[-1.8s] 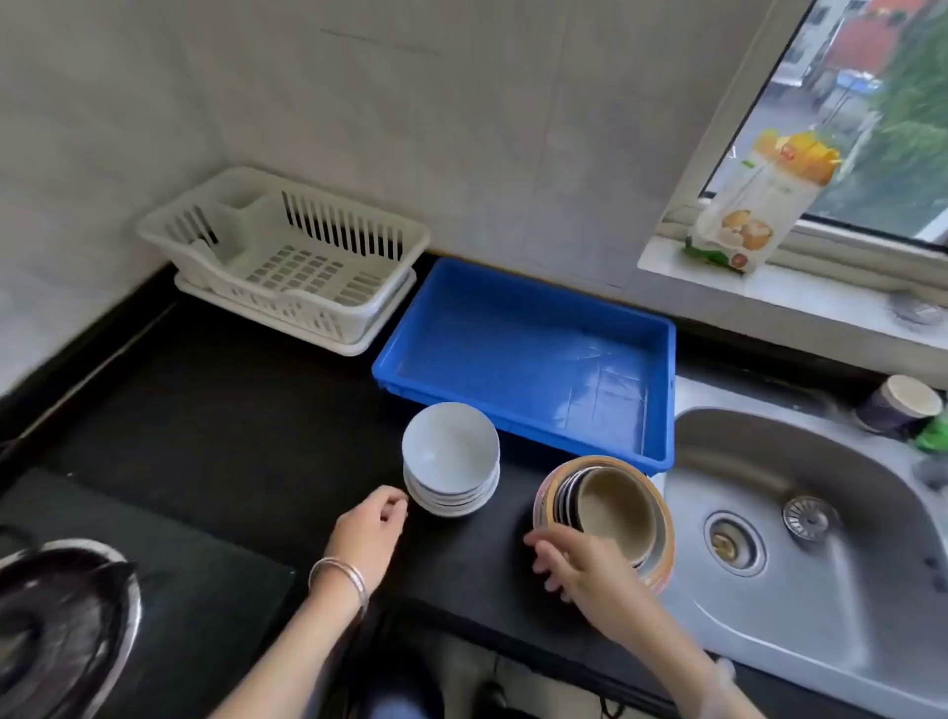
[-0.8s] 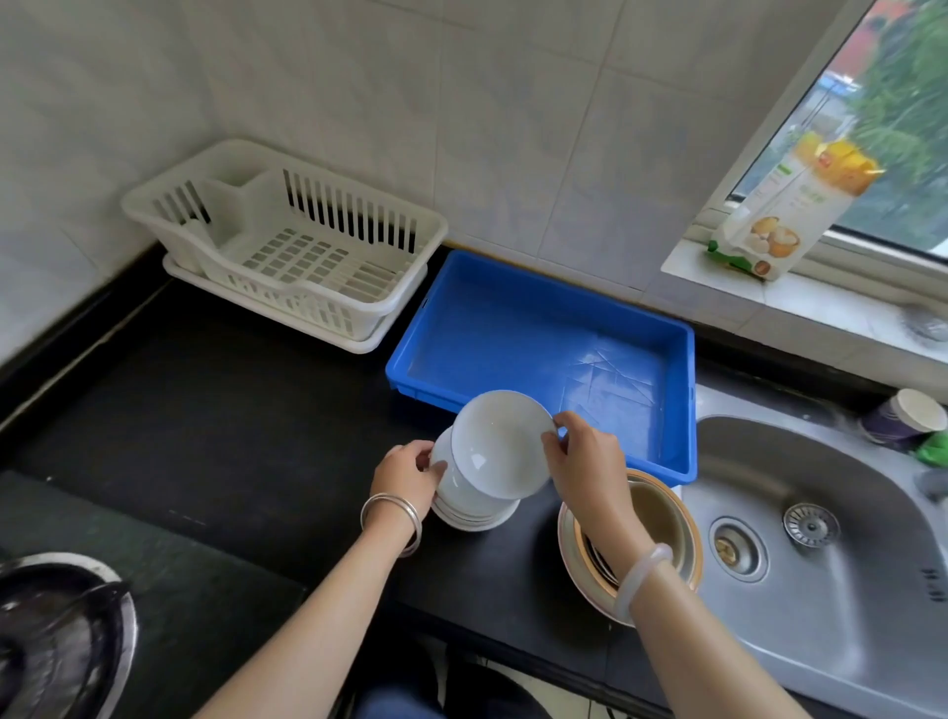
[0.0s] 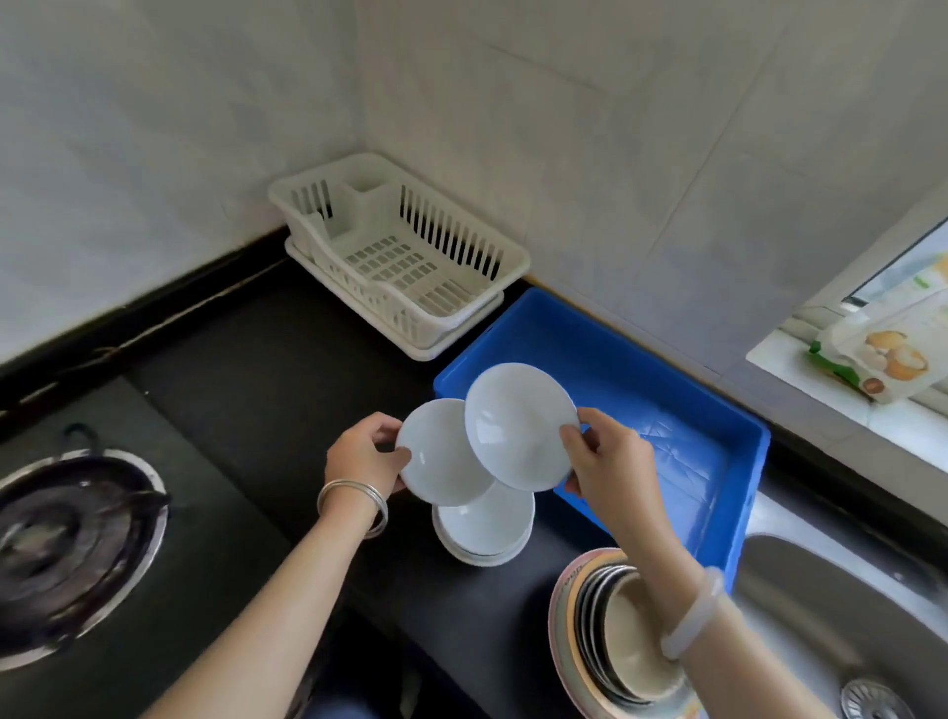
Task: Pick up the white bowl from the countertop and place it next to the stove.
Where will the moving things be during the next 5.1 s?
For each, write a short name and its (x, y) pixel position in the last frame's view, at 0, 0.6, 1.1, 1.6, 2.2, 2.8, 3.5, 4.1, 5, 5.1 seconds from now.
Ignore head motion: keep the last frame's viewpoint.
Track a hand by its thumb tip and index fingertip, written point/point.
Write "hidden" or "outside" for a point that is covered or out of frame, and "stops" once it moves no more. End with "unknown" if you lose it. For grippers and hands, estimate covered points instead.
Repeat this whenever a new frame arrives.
small white bowl: (520, 426) (325, 327) (290, 298) (280, 303) (274, 293) (259, 276) stops
small white bowl: (443, 451) (249, 364) (205, 334) (202, 329) (203, 326) (194, 310) stops
small white bowl: (486, 517) (486, 517) (486, 517) (486, 517) (486, 517) (486, 517) (486, 517) (490, 516) (530, 487) (535, 480)
left hand: (406, 449)/(412, 430) (216, 382)/(205, 368) (181, 357)/(166, 348) (185, 354)/(167, 346) (192, 349)/(174, 344) (187, 336)/(170, 332) (251, 365)/(251, 354) (454, 479)/(459, 463) (445, 488)/(451, 480) (447, 483)/(452, 474)
right hand: (571, 429)/(556, 430) (363, 323)/(360, 319) (320, 302)/(321, 295) (311, 306)/(312, 299) (302, 301)/(305, 295) (285, 285)/(292, 281) (299, 305)/(294, 314) (511, 477)/(517, 471) (569, 474)/(571, 473) (571, 471)/(571, 470)

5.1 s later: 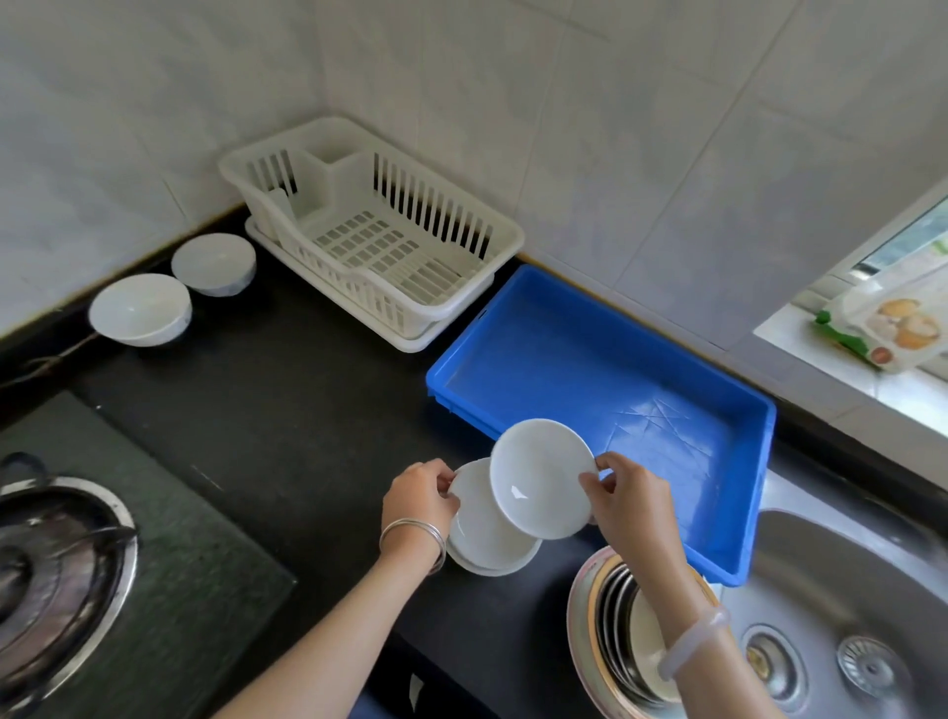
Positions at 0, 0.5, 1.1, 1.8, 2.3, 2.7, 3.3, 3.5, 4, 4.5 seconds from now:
small white bowl: (544, 477) (451, 385) (301, 328) (290, 317) (281, 307) (271, 299) stops
small white bowl: (484, 517) (364, 418) (209, 373) (208, 359) (204, 353) stops
left hand: (451, 490)/(456, 480) (320, 429)/(320, 410) (181, 405)/(166, 395) (187, 391)/(169, 384) (190, 386)/(177, 386) (190, 386)/(175, 384) (247, 406)/(237, 396) (333, 437)/(345, 429) (443, 508)/(447, 479) (444, 513)/(446, 488)
right hand: (587, 471)/(585, 468) (502, 382)/(490, 384) (341, 333)/(339, 330) (325, 323)/(326, 321) (314, 319)/(323, 314) (304, 313)/(313, 307) (331, 328)/(324, 331) (399, 373)/(391, 382) (534, 504)/(540, 502) (549, 493)/(550, 485)

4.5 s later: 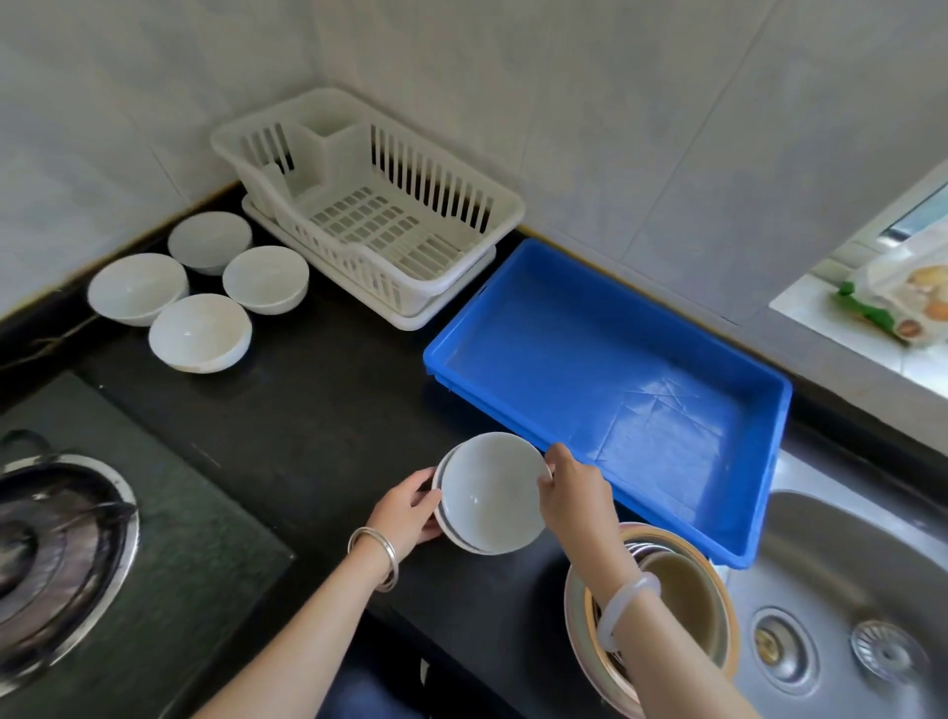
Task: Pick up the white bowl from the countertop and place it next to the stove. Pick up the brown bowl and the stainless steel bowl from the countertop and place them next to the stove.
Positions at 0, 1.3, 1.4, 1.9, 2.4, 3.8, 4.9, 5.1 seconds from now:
shallow white bowl: (496, 491) (356, 340) (356, 336) (352, 334) (344, 328) (329, 319) stops
large white bowl: (456, 526) (260, 391) (261, 390) (262, 384) stops
brown bowl: (681, 605) (681, 605) (681, 605) (681, 605) (681, 605) (681, 605) (709, 627) (714, 631)
left hand: (440, 492)/(443, 466) (219, 422)/(211, 408) (221, 421)/(213, 407) (227, 416)/(214, 406) (231, 417)/(222, 415) (620, 549)/(621, 537) (633, 569)/(633, 565) (631, 568)/(633, 571)
right hand: (547, 471)/(549, 463) (385, 342)/(387, 334) (384, 340)/(387, 331) (379, 338)/(383, 328) (375, 335)/(379, 328) (699, 558)/(697, 554) (745, 608)/(762, 622) (745, 610)/(762, 624)

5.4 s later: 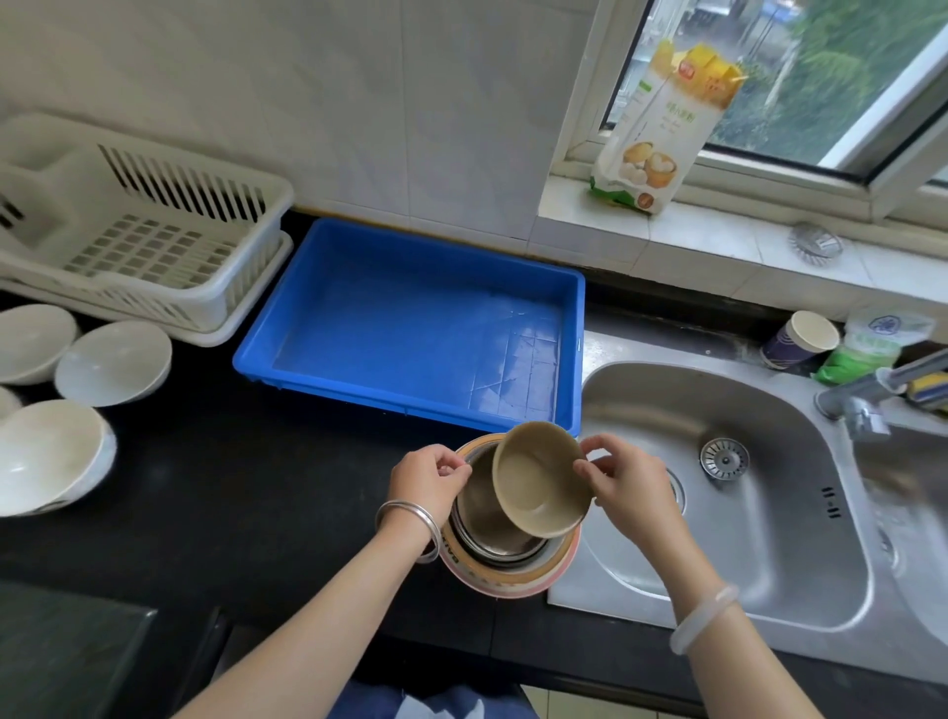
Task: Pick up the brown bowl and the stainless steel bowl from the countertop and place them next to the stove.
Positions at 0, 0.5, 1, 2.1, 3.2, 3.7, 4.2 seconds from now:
brown bowl: (542, 479) (410, 408) (217, 405) (196, 402) stops
brown bowl: (486, 508) (357, 449) (167, 486) (161, 489) (143, 491) stops
stainless steel bowl: hidden (494, 504) (494, 504) (494, 504) (494, 504) (506, 496) (549, 489)
left hand: (466, 461)/(469, 465) (310, 445)/(314, 445) (111, 520)/(111, 520) (103, 526)/(97, 522) (416, 479)/(419, 467) (454, 481)/(458, 463) (476, 479)/(474, 479)
right hand: (576, 462)/(577, 461) (458, 399)/(453, 398) (266, 399)/(260, 396) (237, 401)/(243, 393) (529, 469)/(517, 453) (556, 472)/(559, 475) (597, 479)/(592, 473)

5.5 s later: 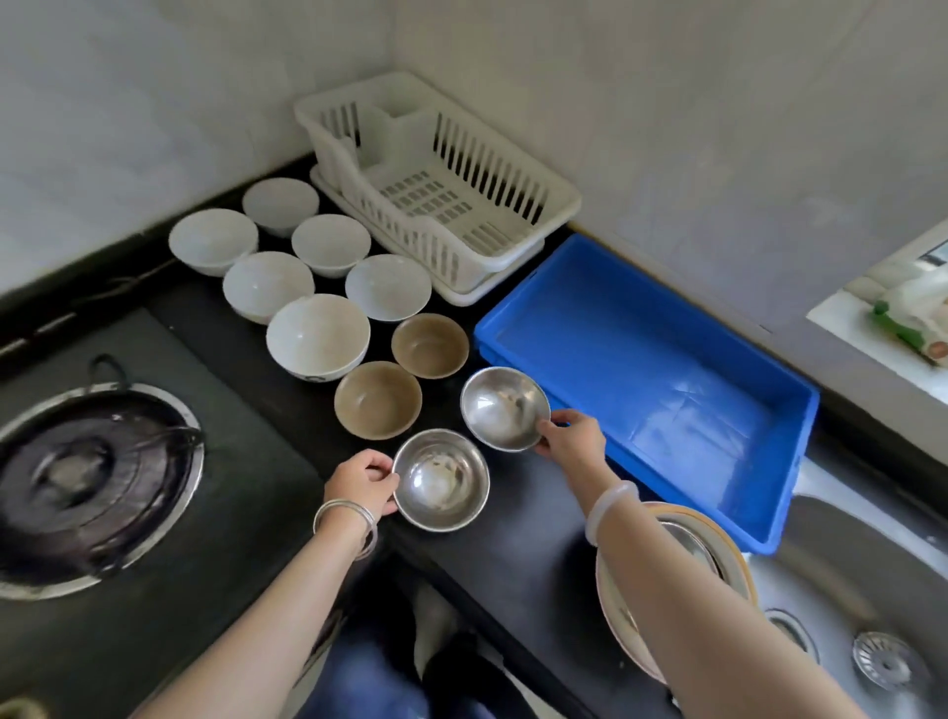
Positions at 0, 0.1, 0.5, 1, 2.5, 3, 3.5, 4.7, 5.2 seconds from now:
stainless steel bowl: (505, 408) (496, 409) (485, 403) stops
stainless steel bowl: (689, 551) (689, 551) (689, 551) (689, 551) (689, 551) (739, 602) (759, 608) (642, 462) (563, 464)
large stainless steel bowl: hidden hidden hidden hidden hidden (653, 594) (672, 592) (565, 532) (511, 555)
left hand: (394, 479)/(396, 473) (391, 477)/(393, 470) (387, 470)/(388, 464) (384, 468)/(384, 454) (636, 552)/(641, 521) (648, 559)/(639, 520) (652, 539)/(654, 525) (517, 495)/(516, 494) (461, 537)/(461, 537)
right hand: (540, 423)/(540, 418) (531, 423)/(530, 420) (519, 416)/(524, 411) (517, 417)/(521, 412) (734, 616)/(758, 604) (787, 622)/(787, 636) (799, 628)/(798, 645) (678, 466)/(674, 486) (608, 467)/(605, 479)

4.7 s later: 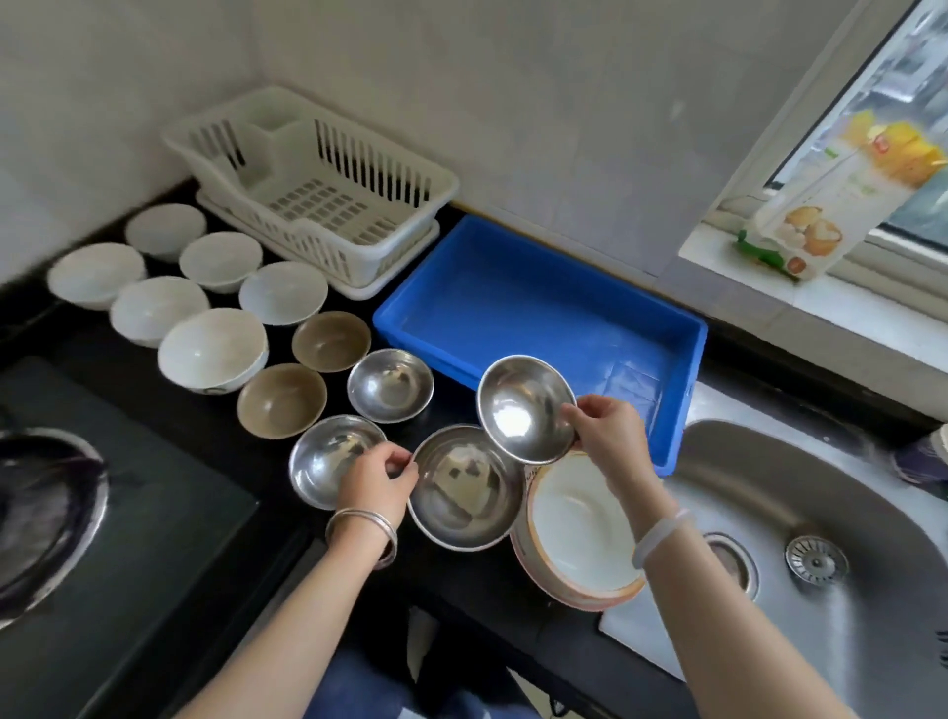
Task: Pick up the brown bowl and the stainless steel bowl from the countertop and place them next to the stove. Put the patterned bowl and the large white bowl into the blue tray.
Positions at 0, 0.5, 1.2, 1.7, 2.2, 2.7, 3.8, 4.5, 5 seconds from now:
stainless steel bowl: (527, 409) (468, 428) stops
large stainless steel bowl: (465, 488) (425, 522) (424, 517) (425, 515) (423, 515) (415, 506) stops
white bowl with orange rim: (587, 526) (587, 526) (587, 526) (587, 526) (587, 526) (588, 523) (653, 525) (744, 666) (733, 673)
left hand: (413, 461)/(413, 461) (372, 513)/(372, 514) (370, 515)/(371, 517) (376, 522)/(376, 515) (365, 513)/(370, 506) (476, 477)/(474, 467) (576, 486)/(591, 465) (673, 592)/(682, 582) (668, 609)/(670, 588)
right hand: (563, 408)/(562, 426) (512, 424)/(509, 435) (504, 428)/(509, 433) (500, 426)/(506, 435) (503, 423)/(507, 434) (635, 465)/(630, 456) (709, 546)/(693, 531) outside/(798, 713) outside/(771, 712)

